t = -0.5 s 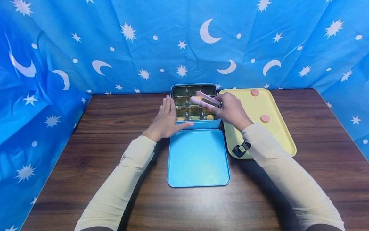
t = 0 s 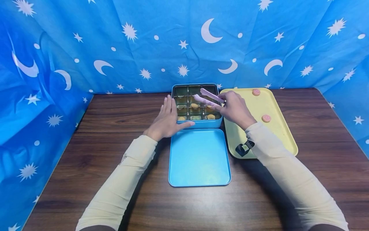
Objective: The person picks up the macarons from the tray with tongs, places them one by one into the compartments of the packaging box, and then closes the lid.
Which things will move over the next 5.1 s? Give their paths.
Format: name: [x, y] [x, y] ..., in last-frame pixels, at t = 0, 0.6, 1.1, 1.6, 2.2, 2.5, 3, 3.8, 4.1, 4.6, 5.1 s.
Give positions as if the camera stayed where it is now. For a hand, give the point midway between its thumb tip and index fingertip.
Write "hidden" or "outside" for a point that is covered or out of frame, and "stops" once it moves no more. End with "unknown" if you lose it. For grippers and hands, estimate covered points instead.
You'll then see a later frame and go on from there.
pink-tipped tongs: [212, 99] [239, 96] [259, 97] [265, 96] [264, 97] [264, 97] [259, 94] [223, 91] [209, 97] [195, 101] [196, 100]
pink macaron: [256, 92] [256, 92] [256, 92] [256, 92] [258, 92] [258, 92] [252, 87] [212, 84] [198, 91] [185, 96] [181, 106]
right hand: [206, 104] [233, 100] [251, 101] [257, 101] [257, 103] [257, 102] [251, 98] [217, 97] [205, 102] [191, 105] [192, 105]

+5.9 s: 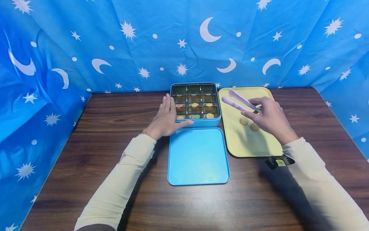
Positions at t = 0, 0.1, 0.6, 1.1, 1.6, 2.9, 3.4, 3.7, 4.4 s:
pink-tipped tongs: [241, 103] [244, 107] [256, 120] [258, 124] [258, 124] [242, 102] [235, 96] [229, 93] [221, 93]
yellow macaron: [244, 121] [244, 121] [244, 121] [244, 121] [245, 119] [231, 95] [224, 90] [219, 88] [212, 88]
right hand: [236, 108] [240, 111] [249, 123] [251, 126] [251, 126] [237, 106] [228, 101] [223, 99] [216, 98]

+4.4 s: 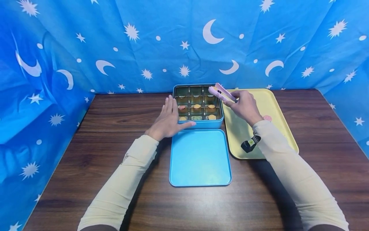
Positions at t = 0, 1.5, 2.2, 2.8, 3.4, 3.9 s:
pink-tipped tongs: [224, 94] [258, 101] [279, 117] [281, 125] [281, 124] [269, 114]
yellow macaron: [214, 89] [211, 98] stops
pink macaron: [268, 119] [268, 119] [268, 119] [268, 118] [268, 117] [257, 108]
right hand: [218, 99] [253, 105] [272, 120] [275, 128] [274, 126] [264, 119]

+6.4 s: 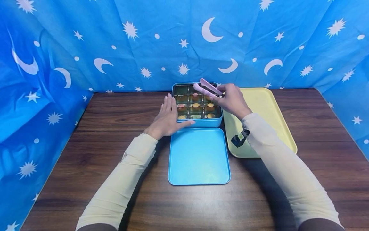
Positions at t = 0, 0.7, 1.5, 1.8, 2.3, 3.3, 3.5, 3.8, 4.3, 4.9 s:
pink-tipped tongs: [210, 90] [241, 100] [268, 126] [271, 130] [270, 133] [255, 116] [246, 108] [231, 98] [209, 92] [196, 91]
yellow macaron: [256, 127] [256, 127] [256, 127] [256, 127] [256, 126] [242, 109] [233, 103] [219, 94] [198, 88] [187, 87]
right hand: [204, 95] [235, 104] [263, 129] [265, 133] [264, 136] [249, 120] [240, 112] [226, 103] [204, 97] [191, 96]

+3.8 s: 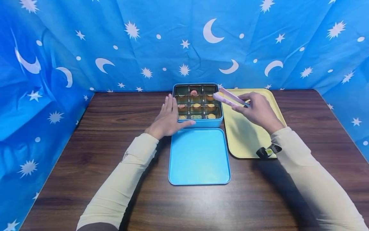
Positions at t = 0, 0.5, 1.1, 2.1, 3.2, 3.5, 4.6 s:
pink-tipped tongs: [232, 99] [209, 93] [197, 91] [200, 88] [262, 96] [279, 102] [297, 121]
yellow macaron: [220, 94] [199, 89] [188, 87] [183, 97] stops
right hand: [226, 104] [205, 98] [191, 96] [194, 94] [255, 102] [271, 107] [288, 125]

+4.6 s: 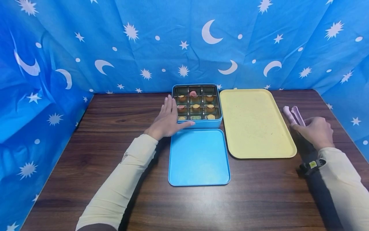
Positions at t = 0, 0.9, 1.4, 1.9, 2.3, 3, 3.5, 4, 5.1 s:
blue square tin lid: [199, 157] [199, 157] [199, 157] [199, 157] [199, 157] [199, 157] [197, 157] [195, 160] [200, 145]
right hand: [288, 125] [287, 127] [286, 121] [255, 135] [229, 149] [217, 152] [215, 152] [213, 153] [222, 139]

